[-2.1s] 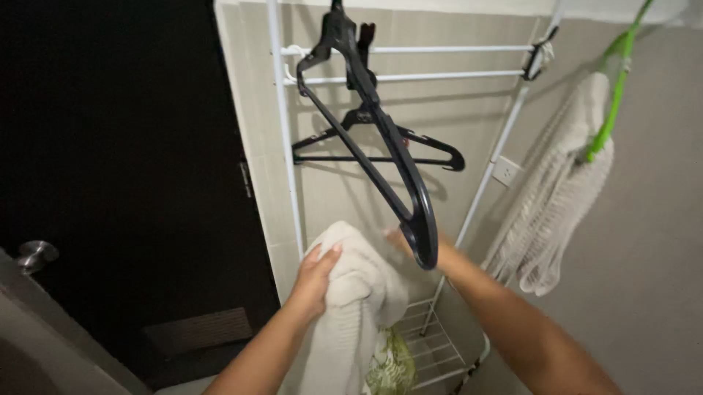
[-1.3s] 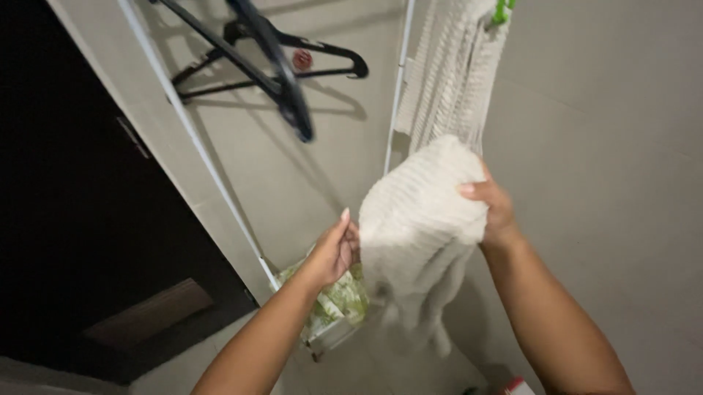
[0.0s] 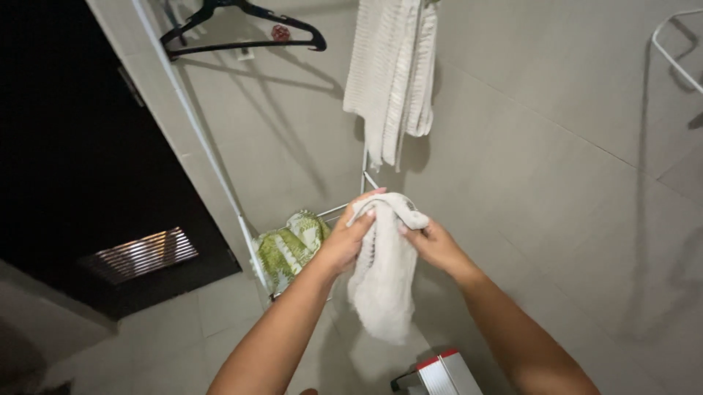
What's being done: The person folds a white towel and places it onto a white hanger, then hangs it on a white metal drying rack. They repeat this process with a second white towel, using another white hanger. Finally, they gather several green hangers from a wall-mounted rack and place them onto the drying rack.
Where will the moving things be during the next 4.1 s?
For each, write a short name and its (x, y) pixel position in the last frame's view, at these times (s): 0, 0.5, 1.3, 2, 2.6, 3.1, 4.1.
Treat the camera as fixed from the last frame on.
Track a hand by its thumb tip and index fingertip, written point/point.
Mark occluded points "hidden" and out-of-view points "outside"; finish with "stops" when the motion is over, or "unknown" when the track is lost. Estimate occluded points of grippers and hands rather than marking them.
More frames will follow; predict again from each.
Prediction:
off-white ribbed towel: (384, 263) (391, 273) (323, 203) (363, 187) (351, 238) (325, 234) (332, 245)
left hand: (374, 211)/(383, 192) (363, 231)/(370, 236) (143, 157)/(150, 150) (199, 170)/(246, 165) (303, 193)/(304, 182) (336, 184)/(335, 179) (343, 211)/(344, 183)
right hand: (401, 227)/(397, 214) (417, 181)/(409, 172) (531, 111)/(522, 110) (550, 97)/(530, 90) (428, 138)/(409, 140) (379, 178)/(376, 179) (345, 185)/(360, 166)

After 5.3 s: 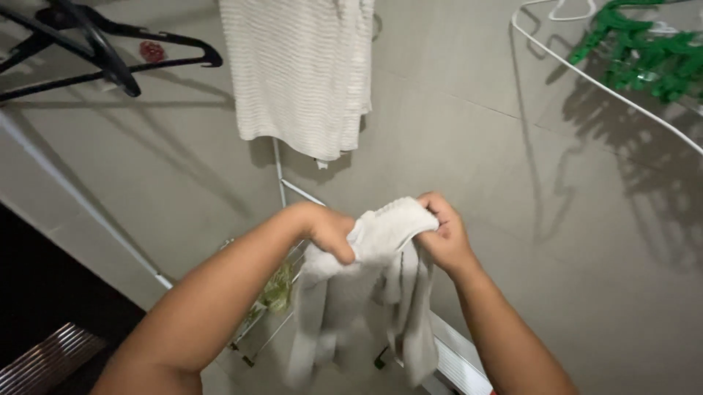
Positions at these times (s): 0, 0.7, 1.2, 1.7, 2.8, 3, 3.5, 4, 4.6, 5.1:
off-white ribbed towel: (368, 280) (458, 255) (515, 206) (524, 191) (445, 232) (434, 233) (429, 183) (385, 243) (384, 156) (390, 233)
white wire hanger: (599, 60) (599, 60) (702, 26) (677, 39) (534, 197) (481, 240) (443, 289) (426, 219) (419, 220) (413, 187)
left hand: (343, 263)/(363, 254) (445, 224)/(477, 213) (565, 121)/(577, 102) (563, 122)/(572, 102) (462, 143)/(462, 129) (447, 142)/(447, 127) (397, 111)/(408, 90) (378, 195)/(392, 180) (365, 42)/(372, 27) (381, 171)/(351, 159)
right hand: (416, 225)/(413, 212) (521, 244)/(526, 221) outside outside (598, 246)/(604, 252) (524, 283)/(527, 286) (447, 320)/(449, 322) (434, 248)/(431, 255) (436, 246)/(440, 250) (427, 224)/(421, 231)

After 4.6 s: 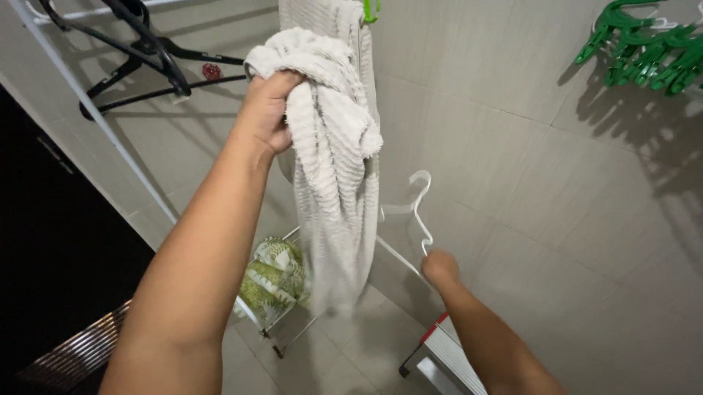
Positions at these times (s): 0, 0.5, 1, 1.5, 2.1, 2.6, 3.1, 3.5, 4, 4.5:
off-white ribbed towel: (330, 165) (346, 237) (341, 178) (343, 175) (330, 222) (337, 229) (351, 258) (363, 249) (360, 222) (359, 252)
white wire hanger: (406, 230) (397, 198) (396, 264) (386, 274) (385, 241) (384, 216) (337, 163) (341, 123) (342, 113) (349, 130)
left hand: (304, 66)/(315, 53) (335, 179)/(315, 168) (332, 56)/(340, 54) (314, 59)/(329, 58) (324, 131)/(329, 124) (342, 165)/(347, 157) (377, 191)/(376, 188) (364, 163)/(332, 148) (337, 173)/(340, 146) (325, 177)/(326, 163)
right hand: (421, 257)/(427, 261) (408, 234)/(403, 241) (400, 278)/(398, 286) (383, 276)/(382, 287) (397, 261)/(394, 270) (396, 240)/(405, 255) (396, 225)/(399, 232) (406, 178)/(411, 191) (416, 168)/(430, 184) (414, 179)/(425, 191)

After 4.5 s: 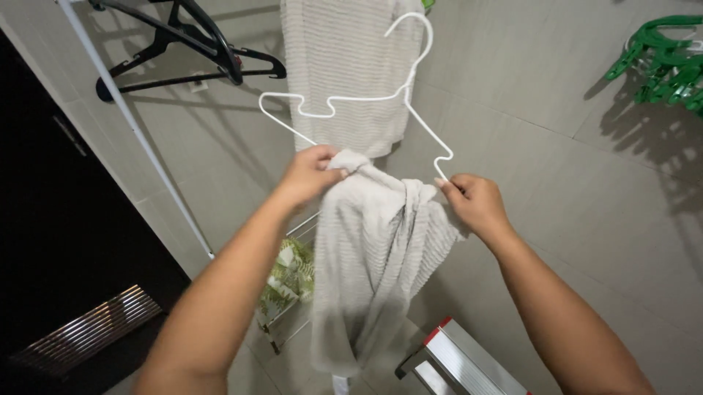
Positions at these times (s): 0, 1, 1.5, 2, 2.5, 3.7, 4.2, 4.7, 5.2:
off-white ribbed towel: (376, 252) (393, 257) (414, 279) (386, 261) (372, 249) (373, 246) (376, 289) (371, 283) (360, 285)
white wire hanger: (373, 126) (380, 154) (393, 168) (391, 178) (390, 135) (381, 161) (368, 165) (365, 168) (377, 176)
left hand: (346, 173)/(348, 158) (358, 200)/(328, 122) (371, 165)/(379, 173) (371, 175)/(377, 184) (346, 151)/(348, 160) (349, 161)/(357, 167) (331, 160)/(338, 166) (329, 163)/(336, 169) (336, 164)/(342, 170)
right hand: (439, 182)/(449, 195) (466, 178)/(480, 184) (469, 177)/(492, 157) (420, 216)/(422, 211) (368, 178)/(372, 176) (472, 163)/(467, 171) (483, 181)/(489, 188) (488, 188)/(494, 196) (411, 179)/(417, 174)

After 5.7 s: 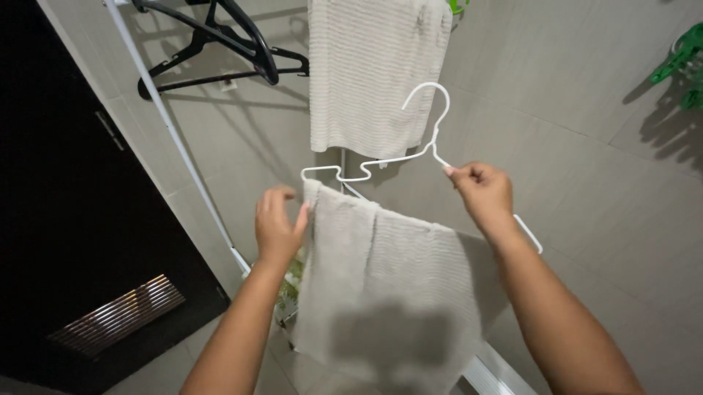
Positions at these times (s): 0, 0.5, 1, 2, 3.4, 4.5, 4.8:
off-white ribbed towel: (390, 294) (405, 285) (388, 276) (391, 284) (475, 180) (530, 163) (515, 173)
white ribbed towel: (376, 75) (376, 75) (376, 75) (376, 75) (376, 75) outside outside
white wire hanger: (420, 184) (438, 190) (427, 185) (385, 172) (502, 52) (572, 57) (554, 76)
lime green plastic hanger: (457, 7) (457, 7) (457, 7) (457, 7) (457, 7) outside outside
left hand: (305, 205)/(292, 193) (313, 210)/(306, 199) (301, 174)/(297, 176) (342, 173)/(332, 181) (373, 36)/(379, 18) outside outside
right hand: (449, 169)/(453, 183) (469, 177)/(483, 196) (465, 173)/(475, 192) (409, 153)/(422, 164) (549, 36)/(568, 53) (623, 47)/(642, 58) (602, 66)/(623, 78)

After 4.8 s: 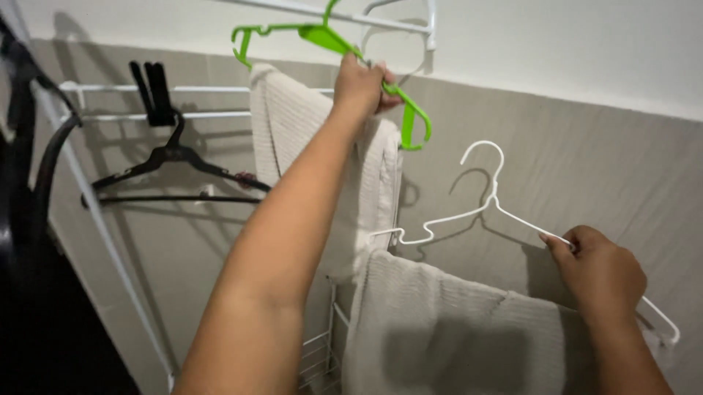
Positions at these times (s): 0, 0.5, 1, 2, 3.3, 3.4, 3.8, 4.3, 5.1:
off-white ribbed towel: (478, 335) (438, 322) (372, 276) (330, 265) (288, 245) stops
white ribbed towel: (324, 181) (286, 263) (239, 272) (188, 277) (223, 338) (225, 357) outside outside outside
white wire hanger: (500, 241) (440, 221) (360, 171) (319, 163) (291, 165) stops
lime green plastic hanger: (332, 49) (253, 100) (181, 162) (137, 167) (169, 242) (166, 256) (159, 300) (220, 321) (293, 361)
left hand: (382, 64)/(372, 59) (325, 109)/(316, 111) (259, 183)/(238, 160) (204, 204)/(181, 183) (260, 255)/(229, 230) (259, 268)/(228, 243) (263, 306)/(243, 280) (199, 378)/(195, 363) (294, 372)/(295, 359)
right hand: (546, 236)/(571, 249) (467, 208)/(487, 216) (384, 158)/(399, 164) (336, 146)/(348, 153) (279, 243)/(280, 235) (277, 258)/(276, 251) (263, 336)/(269, 303) (297, 365)/(309, 362) outside

